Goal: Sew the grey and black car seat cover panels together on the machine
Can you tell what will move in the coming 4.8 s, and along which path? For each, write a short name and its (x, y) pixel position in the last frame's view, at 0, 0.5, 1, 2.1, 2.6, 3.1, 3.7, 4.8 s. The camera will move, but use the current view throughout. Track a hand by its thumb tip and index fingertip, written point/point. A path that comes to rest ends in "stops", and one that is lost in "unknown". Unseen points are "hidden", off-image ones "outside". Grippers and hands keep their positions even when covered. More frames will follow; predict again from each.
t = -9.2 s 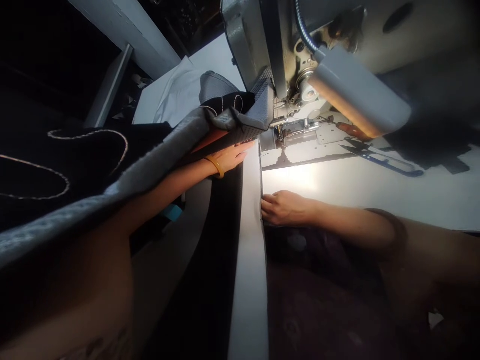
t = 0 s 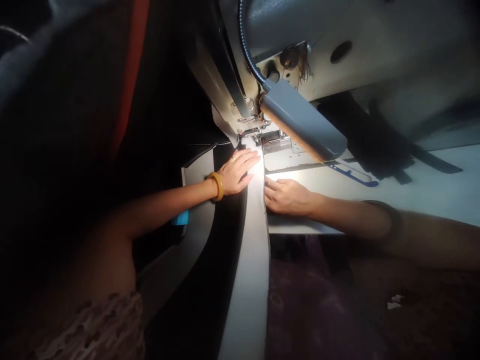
grey and black car seat cover: (233, 215) (230, 216) (229, 216) (229, 215) (231, 212) (226, 213) (226, 214) (229, 230)
right hand: (267, 193)/(266, 197) (261, 188)/(270, 176) (258, 174)/(265, 155) (268, 195)/(270, 200) (268, 197)/(274, 202) (267, 194)/(275, 197) (267, 200)/(270, 205) (266, 226)/(268, 228)

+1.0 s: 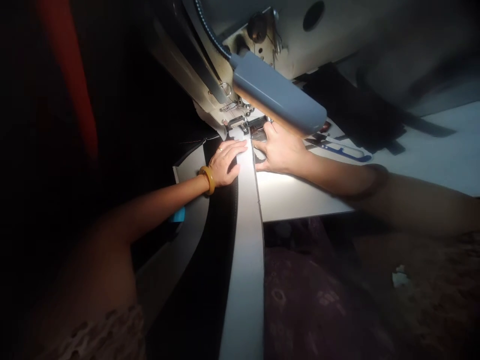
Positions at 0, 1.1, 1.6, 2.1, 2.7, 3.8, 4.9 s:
grey and black car seat cover: (225, 210) (226, 209) (227, 206) (223, 208) (222, 208) (227, 224) (227, 216)
right hand: (249, 165)/(254, 144) (261, 184)/(265, 189) (262, 186)/(269, 190) (260, 183)/(270, 185) (261, 189)/(265, 194) (263, 215)/(266, 217) (262, 206)/(267, 210)

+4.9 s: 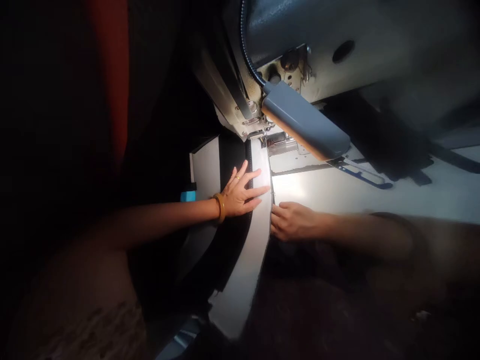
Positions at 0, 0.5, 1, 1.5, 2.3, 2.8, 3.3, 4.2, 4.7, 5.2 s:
grey and black car seat cover: (234, 225) (233, 212) (228, 205) (229, 192) (234, 172) (232, 168) (229, 166) (228, 193) (220, 175) (170, 188)
left hand: (258, 200)/(267, 189) (254, 184)/(264, 175) (250, 174)/(256, 163) (249, 156)/(249, 144) (258, 197)/(269, 183) (251, 197)/(267, 183) (253, 189)/(268, 176) (245, 163)/(256, 152) (203, 144)/(203, 152) (255, 224)/(276, 198)
right hand: (271, 221)/(275, 225) (268, 204)/(272, 209) (265, 198)/(264, 201) (239, 259)/(236, 260) (266, 247)/(270, 251) (268, 244)/(275, 250) (275, 235)/(279, 239) (266, 207)/(268, 211) (271, 201)/(269, 204) (262, 221)/(263, 220)

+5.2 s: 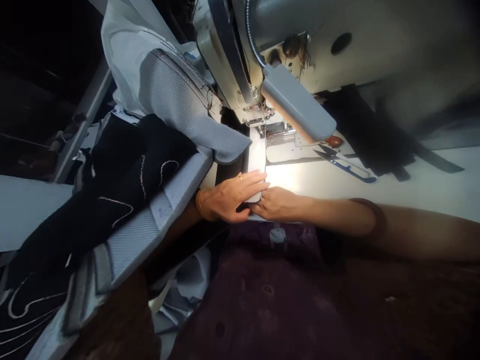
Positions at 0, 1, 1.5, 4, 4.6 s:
grey and black car seat cover: (173, 165) (190, 142) (191, 132) (187, 137) (196, 136)
left hand: (249, 207)/(270, 184) (240, 207)/(261, 188) (243, 193)/(260, 178) unknown
right hand: (255, 206)/(256, 207) (261, 204)/(264, 211) (264, 187)/(266, 194) (241, 184)/(241, 184) (246, 185)/(248, 186)

